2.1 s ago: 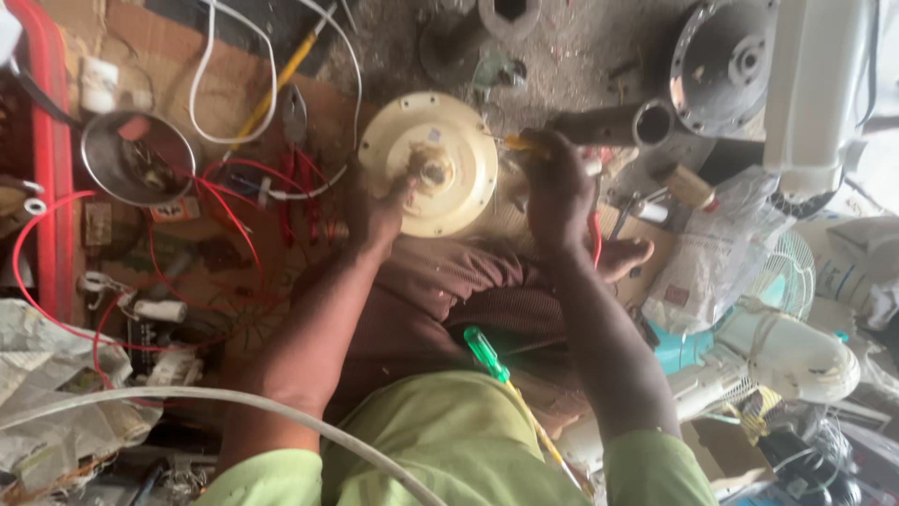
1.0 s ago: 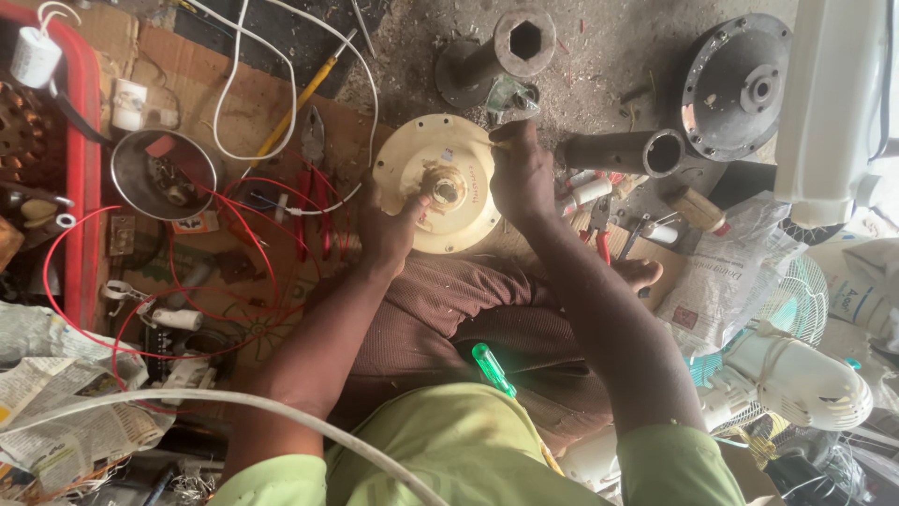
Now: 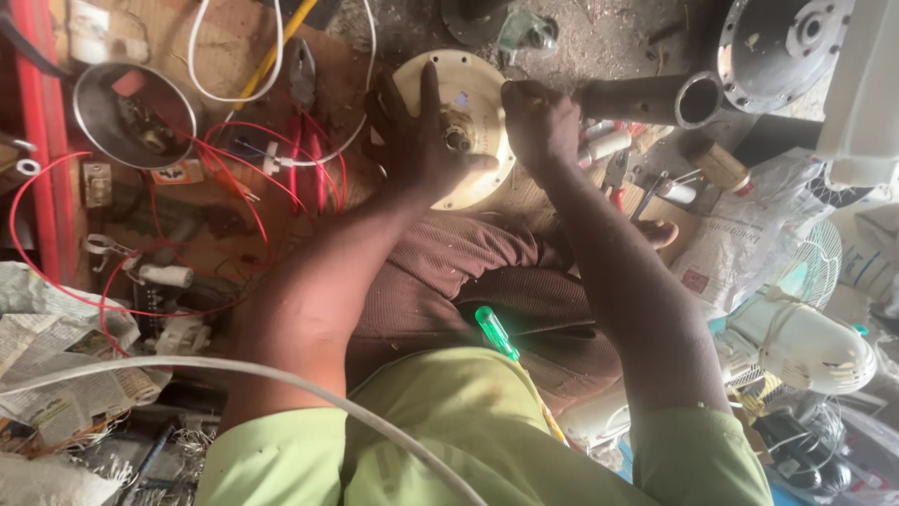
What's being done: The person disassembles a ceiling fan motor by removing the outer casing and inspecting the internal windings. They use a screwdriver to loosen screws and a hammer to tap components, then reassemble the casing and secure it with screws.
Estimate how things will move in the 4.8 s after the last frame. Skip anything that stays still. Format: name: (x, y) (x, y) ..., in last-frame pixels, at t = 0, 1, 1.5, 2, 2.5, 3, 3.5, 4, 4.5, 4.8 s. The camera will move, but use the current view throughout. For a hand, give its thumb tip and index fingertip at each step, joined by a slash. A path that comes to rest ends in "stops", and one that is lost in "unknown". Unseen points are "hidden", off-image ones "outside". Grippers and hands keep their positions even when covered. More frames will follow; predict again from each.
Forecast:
small yellow-handled screwdriver: (507, 87) (512, 109) (515, 119) stops
left hand: (489, 170)/(428, 66) (494, 155)/(431, 54) (214, 240)/(209, 231) (242, 207)/(243, 196) (234, 215)/(245, 206) (228, 226)/(229, 222) (409, 274)/(412, 252) (415, 264)/(425, 259) (432, 303)/(438, 288) (446, 252)/(437, 210)
right hand: (512, 84)/(507, 84) (516, 97)/(512, 95) (548, 174)/(546, 157) (545, 211)/(544, 194) (540, 218)/(539, 203) (515, 228)/(511, 213) (438, 283)/(424, 261) (449, 290)/(442, 281) (453, 308)/(446, 291) (475, 266)/(469, 258)

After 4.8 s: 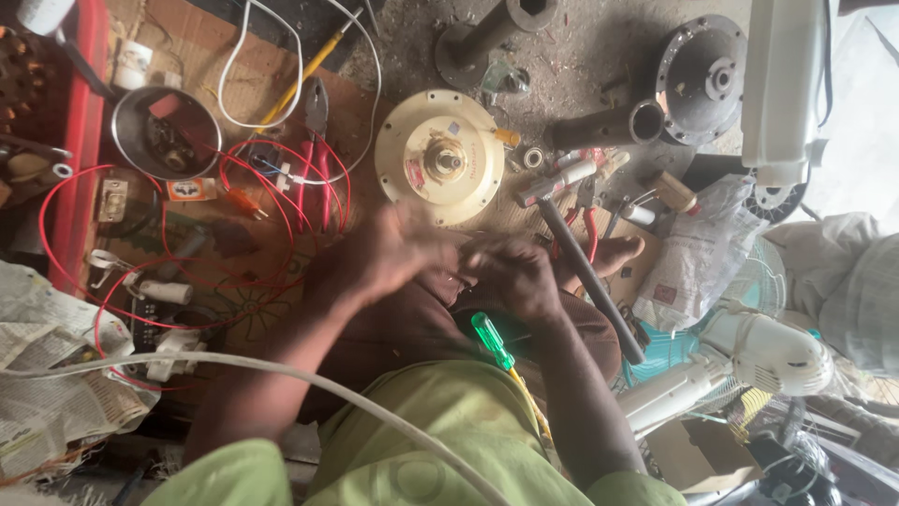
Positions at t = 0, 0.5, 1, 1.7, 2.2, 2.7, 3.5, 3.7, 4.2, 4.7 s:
left hand: (449, 249)/(440, 214) (458, 184)/(399, 109) (452, 188)/(377, 132) (455, 187)/(376, 135) (454, 185)/(377, 136) (448, 186)/(372, 138) (442, 177)/(368, 122) (446, 171)/(371, 124) (442, 178)/(368, 125) (430, 173)/(373, 121)
right hand: (476, 262)/(469, 257) (517, 246)/(517, 233) (498, 209)/(498, 198) (483, 196)/(488, 202) (481, 185)/(493, 195) (473, 188)/(476, 200) (466, 190)/(462, 198) (465, 186)/(466, 194) outside unknown

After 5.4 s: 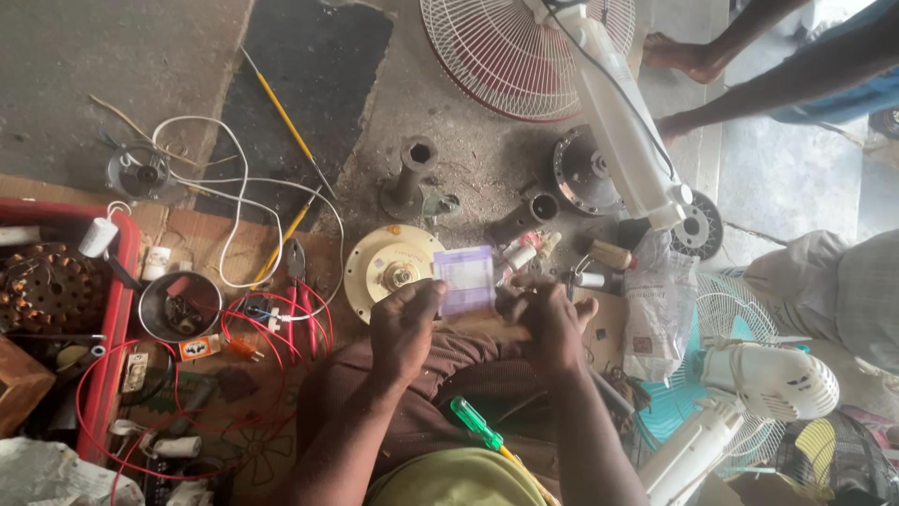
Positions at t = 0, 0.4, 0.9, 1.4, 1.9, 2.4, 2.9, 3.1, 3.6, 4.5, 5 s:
cream ceiling fan motor casing: (395, 275) (395, 275) (395, 275) (400, 281) (400, 277) (401, 274) (404, 274) (401, 270) (405, 277) (420, 264) (399, 270)
purple and orange banknotes: (464, 280) (489, 323) (487, 334) (561, 283) (623, 206) (554, 131) (412, 107) (414, 126) stops
left hand: (442, 288)/(448, 284) (454, 308)/(460, 301) (458, 310)/(463, 304) (382, 305)/(374, 289) (376, 289)/(350, 283) (366, 280)/(356, 284) (360, 279)/(355, 288) (360, 283)/(347, 292) (361, 293)/(366, 292) (381, 277)/(383, 282) (345, 337)/(355, 318)
right hand: (534, 286)/(518, 276) (524, 297)/(526, 296) (504, 323)/(504, 303) (580, 281)/(576, 265) (637, 217)/(633, 193) (564, 164)/(559, 151) (416, 117)/(423, 130) (427, 131)/(431, 142) (463, 290)/(462, 289) (465, 283)/(476, 285) (479, 290)/(478, 292)

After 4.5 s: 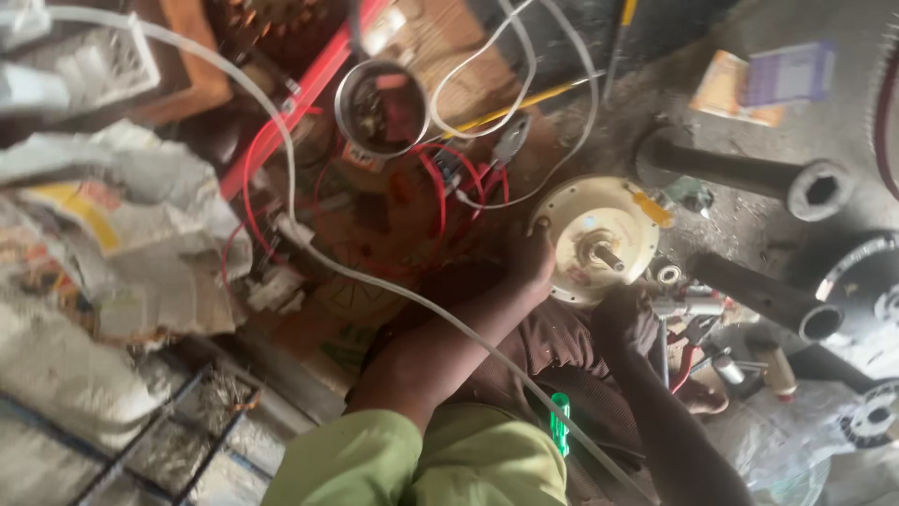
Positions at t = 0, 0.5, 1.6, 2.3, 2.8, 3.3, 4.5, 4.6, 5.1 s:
cream ceiling fan motor casing: (594, 240) (589, 255) (589, 255) (589, 255) (589, 255) (589, 255) (578, 252) stops
left hand: (547, 219)/(540, 217) (501, 293)/(518, 276) (360, 234)/(365, 223) (374, 219)/(372, 213) (515, 367)/(524, 361) (520, 380)/(527, 371) (577, 269)/(542, 193) (564, 263)/(526, 206) (547, 256)/(525, 212)
right hand: (606, 281)/(612, 288) (620, 309)/(616, 307) (627, 385)/(636, 370) (630, 383)/(630, 375) (526, 370)/(516, 346) (549, 402)/(546, 386) (623, 368)/(626, 352) (622, 356)/(625, 343) (589, 321)/(592, 311)

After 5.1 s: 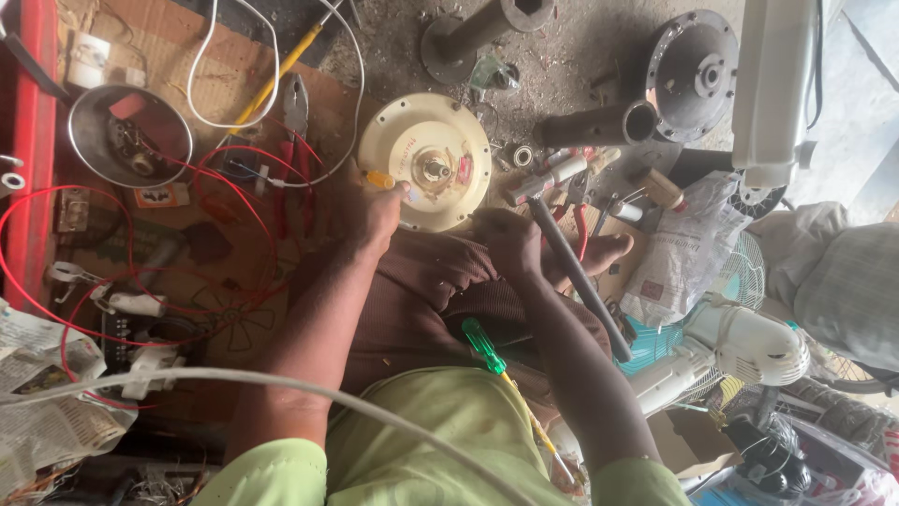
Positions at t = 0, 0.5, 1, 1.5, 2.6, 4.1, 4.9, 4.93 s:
left hand: (407, 185)/(367, 156) (408, 186)/(371, 161) (409, 191)/(379, 163) (409, 185)/(377, 158) (404, 194)/(372, 185) (229, 299)/(221, 297) (296, 200)/(290, 190) (306, 200)/(299, 190)
right hand: (482, 223)/(481, 213) (464, 216)/(465, 211) (458, 213)/(467, 214) (451, 214)/(459, 218) (463, 197)/(462, 212) (549, 248)/(545, 216) (478, 259)/(479, 249) (462, 263)/(461, 254)

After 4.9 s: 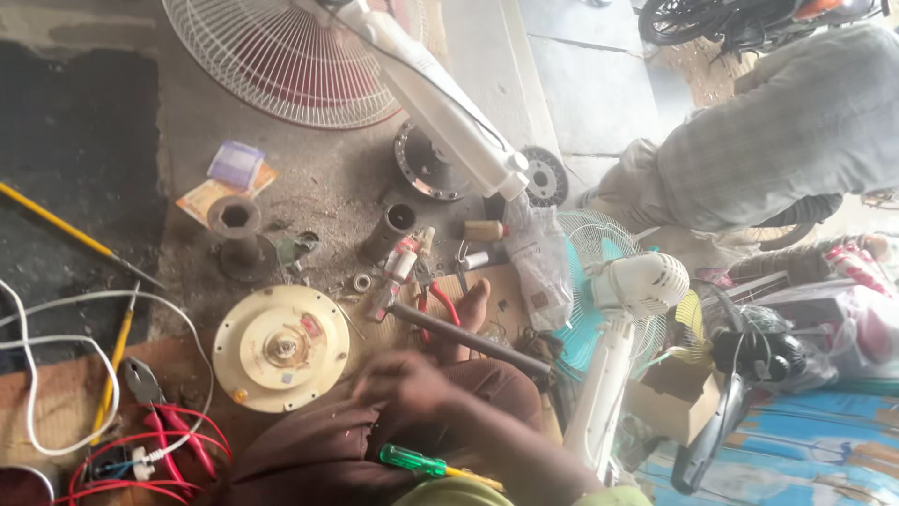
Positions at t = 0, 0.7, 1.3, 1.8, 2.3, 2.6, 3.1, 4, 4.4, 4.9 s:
cream ceiling fan motor casing: (281, 349) (281, 349) (285, 343) (295, 339) (292, 339) (297, 336) (295, 338) (299, 336) (307, 332) (309, 332)
small yellow-handled screwdriver: (240, 396) (240, 396) (240, 396) (240, 396) (240, 396) (240, 396) (386, 309) (367, 262) stops
left hand: (212, 444)/(204, 439) (298, 448)/(310, 427) (293, 395)/(228, 331) (322, 356)/(271, 295) (273, 383)/(243, 347) (307, 373)/(264, 324) (325, 366)/(247, 350) (249, 362)/(247, 369) (254, 364)/(254, 362) (282, 364)/(264, 364)
right hand: (363, 399)/(360, 392) (332, 439)/(314, 428) (410, 350)/(401, 341) (419, 355)/(414, 349) (409, 355)/(404, 347) (376, 367)/(371, 349) (402, 312)/(408, 308) (361, 343)/(361, 344) stops

